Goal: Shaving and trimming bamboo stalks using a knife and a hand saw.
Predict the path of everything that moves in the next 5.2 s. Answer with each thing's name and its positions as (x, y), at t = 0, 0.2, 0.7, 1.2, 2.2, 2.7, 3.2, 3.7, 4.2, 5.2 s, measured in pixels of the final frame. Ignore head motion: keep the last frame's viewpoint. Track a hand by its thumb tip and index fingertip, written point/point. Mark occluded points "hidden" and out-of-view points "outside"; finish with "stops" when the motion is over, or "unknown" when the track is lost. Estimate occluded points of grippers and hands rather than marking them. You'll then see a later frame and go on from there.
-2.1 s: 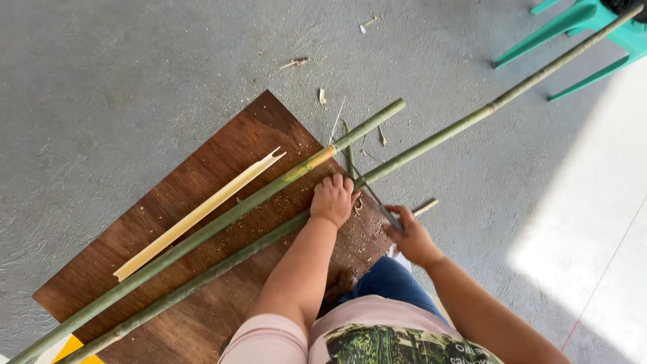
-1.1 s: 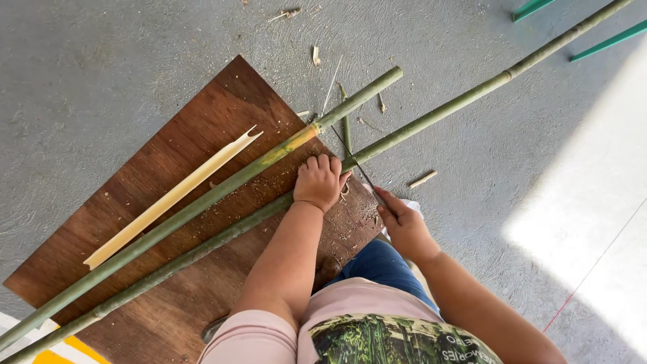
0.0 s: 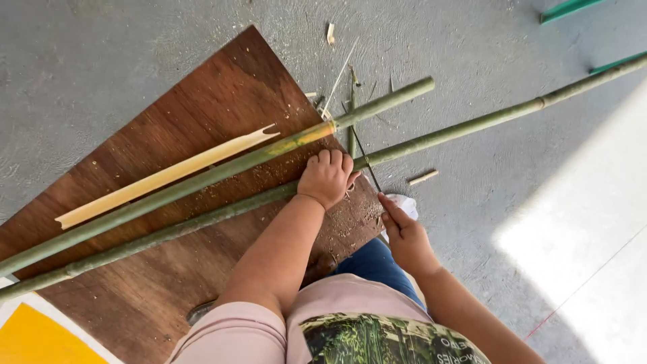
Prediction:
hand saw with grey handle: (375, 180) (375, 179) (375, 176) (396, 216) (393, 213) (369, 168) (367, 167) (396, 220) (364, 166) (365, 162)
right hand: (385, 218)/(381, 199) (385, 214)/(382, 194) (383, 210)/(380, 190) (413, 264)/(407, 238) (410, 258)/(408, 233) (375, 192)/(375, 173) (373, 195)/(375, 173) (413, 269)/(407, 239) (372, 192)/(372, 172) (372, 188)/(376, 169)

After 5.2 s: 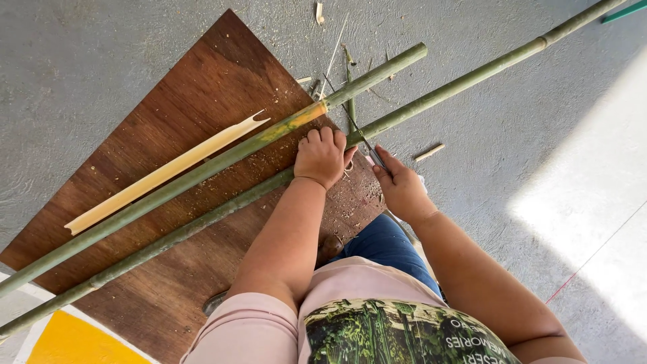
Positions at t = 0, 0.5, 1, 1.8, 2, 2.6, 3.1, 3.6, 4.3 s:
hand saw with grey handle: (366, 143) (366, 145) (368, 144) (407, 204) (374, 160) (365, 146) (373, 156) (406, 216) (362, 142)
right hand: (375, 169)/(378, 149) (376, 171)/(374, 149) (378, 179)/(378, 157) (428, 247)/(421, 221) (385, 185)/(380, 164) (376, 175)/(375, 155) (385, 192)/(382, 166) (434, 262)/(428, 234) (370, 167)/(366, 145)

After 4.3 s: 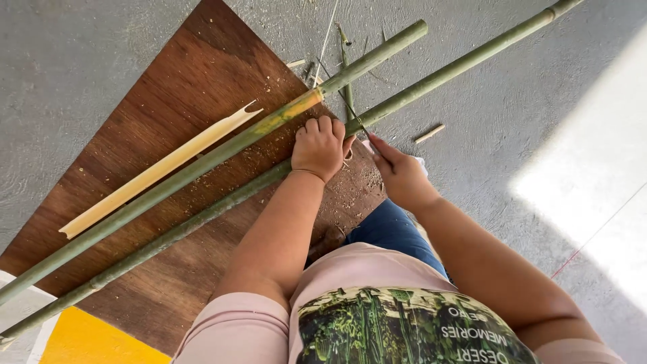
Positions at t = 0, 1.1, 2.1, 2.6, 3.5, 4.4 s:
hand saw with grey handle: (363, 129) (392, 168) (399, 180) (373, 145) (384, 141) (372, 142)
right hand: (372, 155)/(368, 132) (410, 206)/(407, 182) (421, 223)/(414, 197) (385, 178)/(381, 155) (386, 130)/(370, 126) (379, 185)/(382, 157)

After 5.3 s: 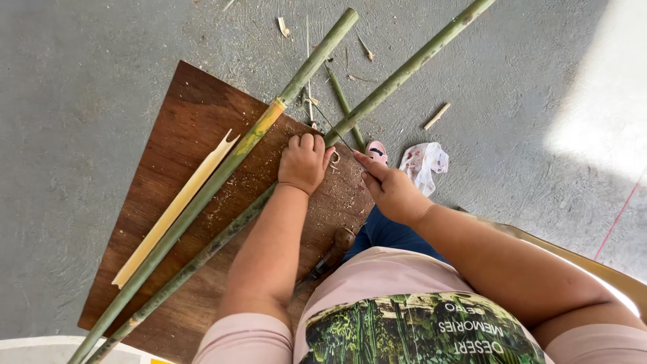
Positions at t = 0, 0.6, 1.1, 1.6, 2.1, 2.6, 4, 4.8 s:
hand saw with grey handle: (349, 148) (345, 140) (346, 144) (344, 143) (349, 151) (341, 145) (357, 165) (341, 145)
right hand: (364, 178)/(355, 154) (356, 163)/(351, 139) (355, 171)/(352, 146) (359, 166)/(354, 146) (361, 173)/(357, 149) (355, 169)/(349, 146) (380, 196)/(371, 174) (362, 176)/(356, 156)

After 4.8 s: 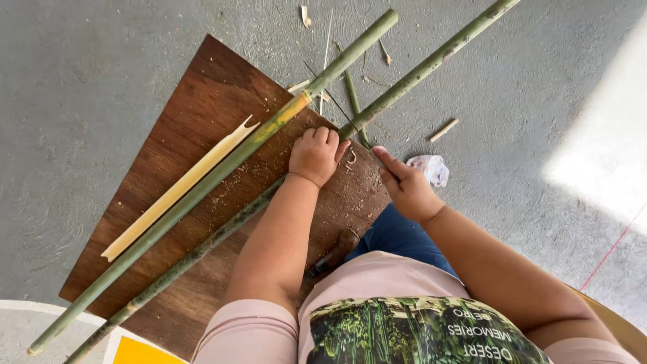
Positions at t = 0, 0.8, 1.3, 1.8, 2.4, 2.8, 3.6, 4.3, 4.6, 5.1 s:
hand saw with grey handle: (364, 140) (388, 165) (390, 165) (390, 164) (386, 163) (370, 141) (380, 152) (377, 159) (387, 157) (390, 170)
long green bamboo pole: (354, 126) (356, 126) (354, 125) (355, 125) (354, 125) (354, 123) (350, 118) (344, 120) (345, 116) (338, 126)
left hand: (348, 140)/(331, 142) (348, 139)/(331, 140) (348, 138)/(330, 139) (349, 138)/(331, 138) (348, 139)/(330, 141) (348, 138)/(330, 135) (347, 139)/(330, 140) (344, 135)/(325, 140) (338, 140)/(322, 139) (328, 151)/(317, 136)
right hand: (383, 173)/(377, 152) (414, 205)/(406, 181) (414, 199)/(406, 177) (414, 199)/(406, 177) (410, 199)/(403, 176) (389, 176)/(382, 153) (403, 193)/(395, 171) (398, 195)/(389, 171) (408, 187)/(402, 160) (410, 194)/(404, 174)

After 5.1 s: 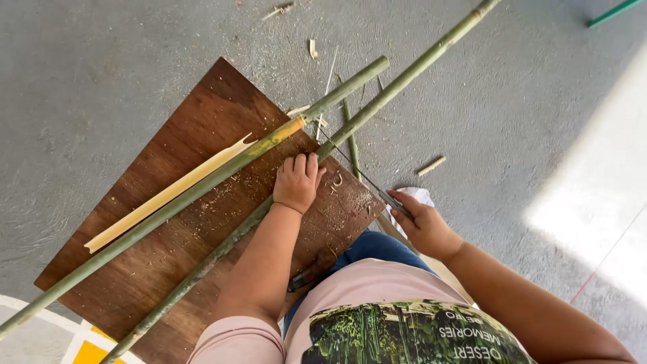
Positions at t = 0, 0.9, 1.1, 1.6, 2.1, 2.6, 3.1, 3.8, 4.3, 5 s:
hand saw with grey handle: (377, 189) (362, 189) (345, 193) (375, 193) (370, 186) (369, 187) (374, 186) (373, 188) (372, 186) (379, 176)
long green bamboo pole: (333, 144) (342, 158) (340, 161) (338, 149) (335, 150) (339, 150) (341, 155) (341, 155) (341, 155) (345, 144)
shorter green bamboo pole with yellow patch: (202, 187) (202, 187) (202, 187) (202, 187) (202, 187) (202, 187) (197, 193) (181, 240) (153, 265) (153, 265)
left hand: (321, 166)/(313, 152) (329, 179)/(321, 159) (329, 180)/(324, 160) (327, 171)/(320, 156) (323, 168)/(317, 157) (328, 169)/(318, 157) (293, 142)/(277, 129) (244, 189)/(233, 177) (294, 193)/(272, 181) (319, 177)/(309, 167)
right hand: (394, 213)/(390, 194) (358, 179)/(359, 181) (327, 174)/(332, 172) (403, 243)/(391, 196) (384, 215)/(382, 200) (376, 216)/(370, 200) (388, 215)/(381, 194) (388, 218)/(380, 192) (384, 219)/(379, 196) (393, 205)/(387, 181)

